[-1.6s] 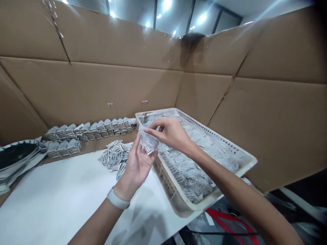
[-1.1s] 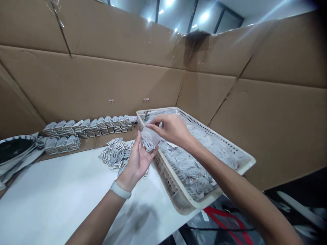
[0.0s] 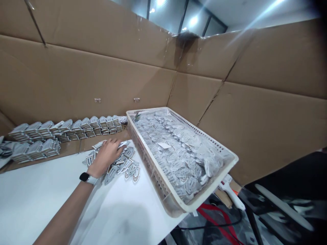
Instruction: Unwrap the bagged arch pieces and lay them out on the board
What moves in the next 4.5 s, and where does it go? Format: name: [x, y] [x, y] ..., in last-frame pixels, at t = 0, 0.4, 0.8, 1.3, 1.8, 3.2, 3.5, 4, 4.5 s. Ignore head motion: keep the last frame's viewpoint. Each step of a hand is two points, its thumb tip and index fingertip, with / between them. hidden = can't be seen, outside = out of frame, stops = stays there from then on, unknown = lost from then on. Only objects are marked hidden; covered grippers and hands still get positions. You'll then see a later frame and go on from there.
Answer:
clear plastic bag: hidden hidden hidden [152, 115] [129, 121] [141, 129] [185, 159] hidden hidden
small stack of grey arch pieces: hidden hidden hidden [152, 115] [128, 121] [134, 148] [127, 143] [111, 137] [113, 143]
left hand: [123, 145]/[121, 146] [121, 151]/[122, 146] [123, 153]/[124, 143] [111, 132]/[107, 126] [130, 130]/[129, 125] [133, 136]/[137, 137] [129, 134]/[128, 134] [118, 135]/[114, 131] [117, 142]/[115, 140]

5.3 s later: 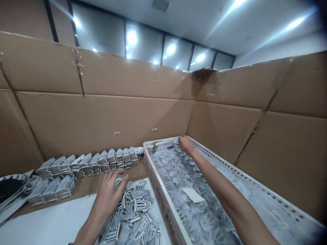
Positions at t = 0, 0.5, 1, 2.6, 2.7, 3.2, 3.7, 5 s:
clear plastic bag: [177, 143] [165, 167] [156, 196] [176, 210] outside hidden hidden hidden
small stack of grey arch pieces: [177, 143] [163, 164] [153, 191] [136, 205] [128, 189] [119, 182] [122, 182] hidden
left hand: [127, 177]/[126, 174] [165, 189]/[151, 167] [156, 199]/[154, 183] [149, 190]/[146, 188] [142, 187]/[136, 181] [122, 186]/[120, 176] [126, 183]/[118, 180] [164, 196]/[177, 191]
right hand: [181, 142]/[180, 142] [167, 156]/[169, 157] [167, 191]/[165, 181] [170, 178]/[184, 193] outside unknown

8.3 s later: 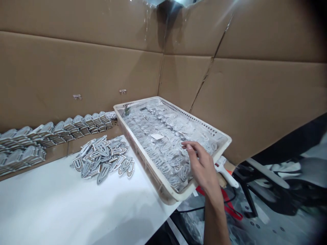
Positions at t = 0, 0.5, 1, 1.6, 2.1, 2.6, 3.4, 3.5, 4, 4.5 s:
clear plastic bag: hidden hidden hidden hidden [157, 106] [143, 100] [127, 133] [127, 133] [121, 139] [129, 140]
small stack of grey arch pieces: hidden hidden hidden hidden [157, 106] [142, 99] [126, 130] [127, 130] [119, 136] [125, 145]
right hand: [189, 145]/[182, 145] [185, 147]/[179, 147] [179, 151]/[174, 152] [169, 119]/[168, 119] [156, 109]/[158, 107] [146, 97]/[143, 101] [131, 122]/[129, 127] [131, 123]/[129, 127] [127, 130]/[126, 132] [129, 127]/[131, 132]

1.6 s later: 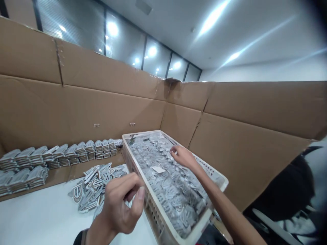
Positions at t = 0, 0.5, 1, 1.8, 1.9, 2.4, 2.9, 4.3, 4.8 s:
clear plastic bag: hidden [161, 139] [152, 134] [140, 162] [139, 162] [133, 167] [139, 170] hidden hidden
small stack of grey arch pieces: hidden [161, 139] [151, 134] [139, 160] [139, 160] [132, 165] [135, 174] [99, 156] [48, 197]
left hand: [140, 184]/[142, 196] [137, 172]/[138, 184] [140, 159]/[139, 164] [138, 162]/[138, 170] [137, 162]/[136, 169] [139, 164]/[136, 161] [136, 165]/[137, 163] [103, 156]/[98, 152] [56, 195]/[44, 188]
right hand: [173, 153]/[171, 153] [160, 141]/[161, 140] [155, 132]/[151, 135] [144, 153]/[140, 157] [144, 154]/[140, 157] [139, 160]/[137, 162] [141, 157]/[141, 162] unknown

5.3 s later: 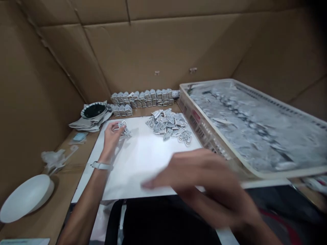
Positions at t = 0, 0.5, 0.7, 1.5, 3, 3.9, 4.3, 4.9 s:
small stack of grey arch pieces: [123, 127] [121, 129] [119, 128] [113, 129] stops
grey arch piece: hidden hidden [125, 125] [120, 131] stops
grey arch piece: hidden hidden hidden hidden hidden hidden [143, 118] [129, 127]
left hand: [126, 126]/[120, 123] [122, 127]/[119, 126] [120, 128]/[116, 127] [115, 132]/[118, 129] [118, 132]/[120, 128] [116, 132]/[118, 128] [116, 131]/[118, 127] [119, 131]/[121, 128]
right hand: [175, 179]/[150, 186] [122, 129]/[126, 129] [124, 124]/[129, 123] [122, 132]/[122, 131] [126, 134]/[124, 134] [121, 136]/[119, 136] [145, 124]/[144, 122] [132, 133]/[129, 133]

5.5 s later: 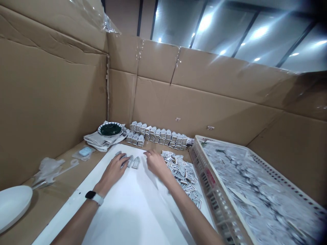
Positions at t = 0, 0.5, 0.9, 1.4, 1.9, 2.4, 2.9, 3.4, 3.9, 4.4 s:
grey arch piece: hidden [154, 153] [146, 163] [143, 165] stops
grey arch piece: hidden hidden hidden hidden hidden [166, 179] [166, 179] [165, 184] [155, 176] [151, 169]
left hand: [127, 161]/[130, 158] [127, 161]/[130, 158] [129, 162]/[132, 158] [135, 167]/[138, 162] [135, 165]/[137, 160] [135, 165]/[138, 160] [137, 167]/[139, 162] [137, 167]/[140, 161] [140, 171]/[144, 166] [141, 174]/[144, 170]
right hand: [150, 159]/[145, 155] [155, 157]/[154, 151] [142, 163]/[146, 159] [145, 158]/[148, 155] [164, 164]/[165, 154] [163, 176]/[165, 165] [163, 190]/[165, 176] [166, 188]/[156, 176] [152, 179]/[156, 172] [150, 165]/[152, 162]

